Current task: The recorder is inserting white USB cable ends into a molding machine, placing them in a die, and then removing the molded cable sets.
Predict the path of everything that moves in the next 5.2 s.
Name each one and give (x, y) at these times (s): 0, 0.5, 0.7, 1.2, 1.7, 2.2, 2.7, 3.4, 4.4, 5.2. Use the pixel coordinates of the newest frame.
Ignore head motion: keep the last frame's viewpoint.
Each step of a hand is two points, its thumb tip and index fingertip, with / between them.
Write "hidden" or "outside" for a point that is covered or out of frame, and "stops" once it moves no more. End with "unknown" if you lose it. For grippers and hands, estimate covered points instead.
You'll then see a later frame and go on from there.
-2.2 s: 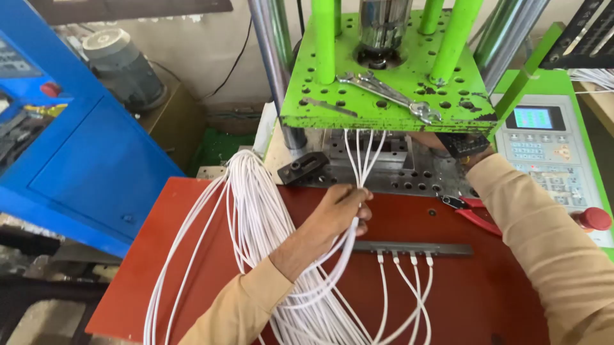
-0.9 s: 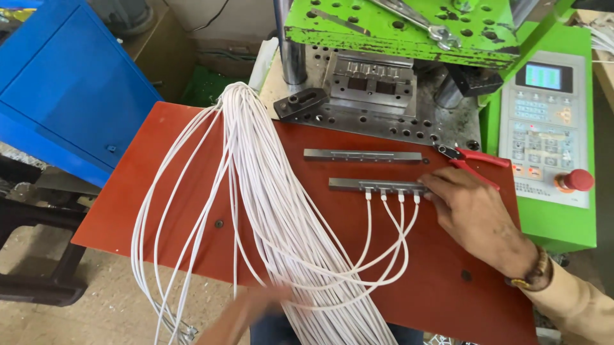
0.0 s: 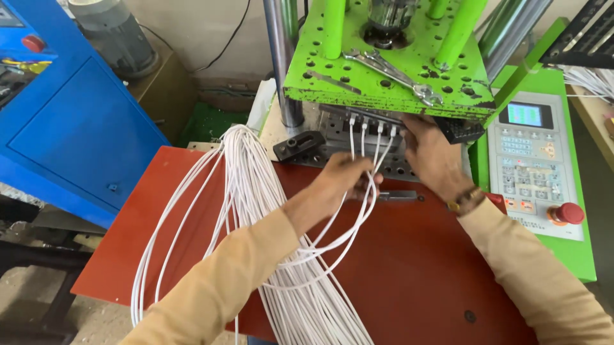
set of four white USB cables: (366, 187) (368, 170) (367, 172) (365, 174) (368, 176) (369, 177) (370, 182) (370, 183) stops
left hand: (373, 167)/(373, 172) (373, 134)/(379, 144) (371, 135)/(376, 145) (368, 135)/(376, 143) (365, 137)/(370, 143) (363, 135)/(368, 144) (365, 133)/(367, 141) stops
right hand: (407, 136)/(403, 120) (399, 124)/(398, 116) (405, 117)/(408, 118) (393, 134)/(381, 121) (383, 135)/(381, 120) (374, 135)/(363, 116) (388, 117)/(385, 111) (399, 92)/(393, 89) (387, 88)/(381, 87) (389, 88)/(381, 87)

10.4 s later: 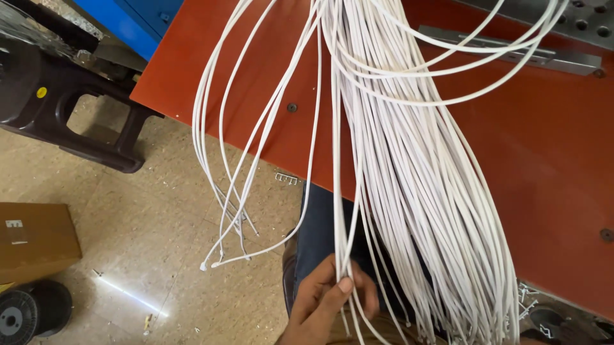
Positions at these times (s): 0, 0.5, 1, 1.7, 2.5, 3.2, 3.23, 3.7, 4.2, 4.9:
slotted steel bar: (508, 52) (508, 52) (508, 52) (508, 52) (508, 52) (526, 99) (526, 97) (539, 87) (535, 85) (536, 82)
set of four white USB cables: (343, 259) (538, 293) (536, 265) (533, 229) outside (548, 198) (548, 197) (547, 190) (553, 171) (551, 185)
left hand: (351, 278)/(363, 279) outside/(518, 320) outside outside outside (515, 121)/(533, 106) (517, 118)/(535, 102) (467, 93)/(480, 93) (476, 98)/(488, 93) (477, 97)/(490, 92)

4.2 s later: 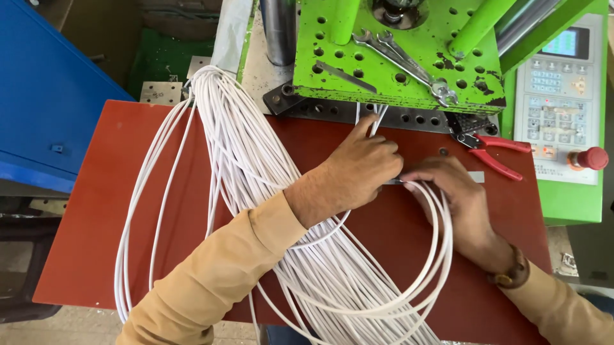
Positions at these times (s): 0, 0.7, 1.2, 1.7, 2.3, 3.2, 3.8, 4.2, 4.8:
slotted steel bar: (408, 179) (408, 177) (411, 176) (420, 177) (410, 178) (417, 178) stops
set of four white USB cables: (439, 249) (443, 256) (445, 255) (444, 252) (434, 246) (432, 245) (423, 246) (419, 246) (432, 248)
left hand: (372, 178)/(379, 174) (372, 177)/(380, 174) (371, 180)/(379, 173) (368, 184)/(374, 174) (369, 185)/(377, 173) (367, 188)/(374, 172) stops
right hand: (411, 192)/(411, 175) (423, 194)/(421, 173) (432, 198)/(417, 179) (441, 189)/(463, 179) (424, 193)/(422, 180) (448, 190)/(438, 170) (468, 203)/(466, 169) outside/(490, 333) (552, 158)/(554, 146)

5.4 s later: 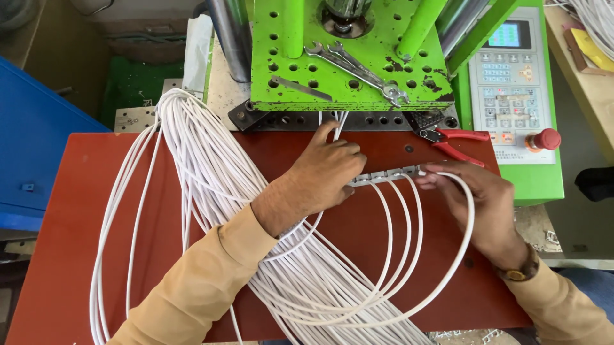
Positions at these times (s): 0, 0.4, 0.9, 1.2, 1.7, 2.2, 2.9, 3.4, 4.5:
set of four white USB cables: (413, 240) (413, 239) (413, 240) (408, 243) (404, 251) (408, 250) stops
left hand: (342, 194)/(347, 173) (344, 194)/(347, 173) (346, 194)/(349, 172) (345, 200)/(350, 173) (354, 207)/(349, 182) (359, 203)/(348, 182) (357, 199)/(350, 182) (358, 202)/(351, 182) (363, 207)/(354, 187)
right hand: (434, 179)/(427, 166) (425, 167)/(427, 161) (425, 179)/(422, 161) (423, 184)/(415, 169) (424, 190)/(418, 181) (423, 190)/(419, 180) (424, 210)/(385, 199) (418, 196)/(396, 178) (424, 191)/(408, 176)

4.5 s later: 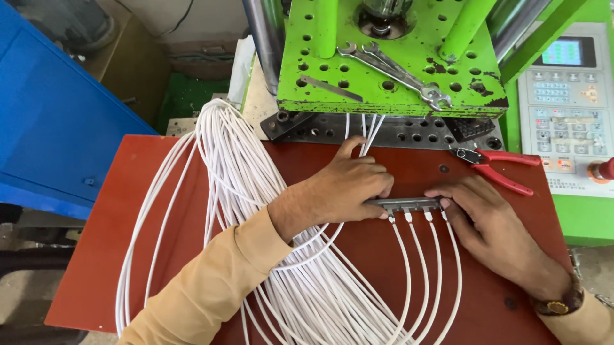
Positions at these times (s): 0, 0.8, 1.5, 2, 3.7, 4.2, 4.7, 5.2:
slotted steel bar: (414, 203) (421, 211) (426, 210) (408, 217) (408, 217) (392, 203) (376, 122) hidden
set of four white USB cables: (369, 134) (369, 134) (369, 134) (366, 156) (216, 305) stops
set of four white USB cables: (432, 273) (436, 281) (434, 281) (423, 283) (423, 283) (409, 277) (400, 213) (389, 166)
left hand: (383, 221)/(374, 201) (386, 226)/(378, 206) (385, 227)/(377, 207) (389, 180)/(369, 133) unknown
right hand: (448, 209)/(432, 193) (386, 101)/(399, 99) (447, 138)/(437, 118) (407, 89)/(404, 76) (461, 221)/(437, 202) (459, 221)/(437, 199) (428, 140)/(415, 120) (409, 89)/(405, 74)

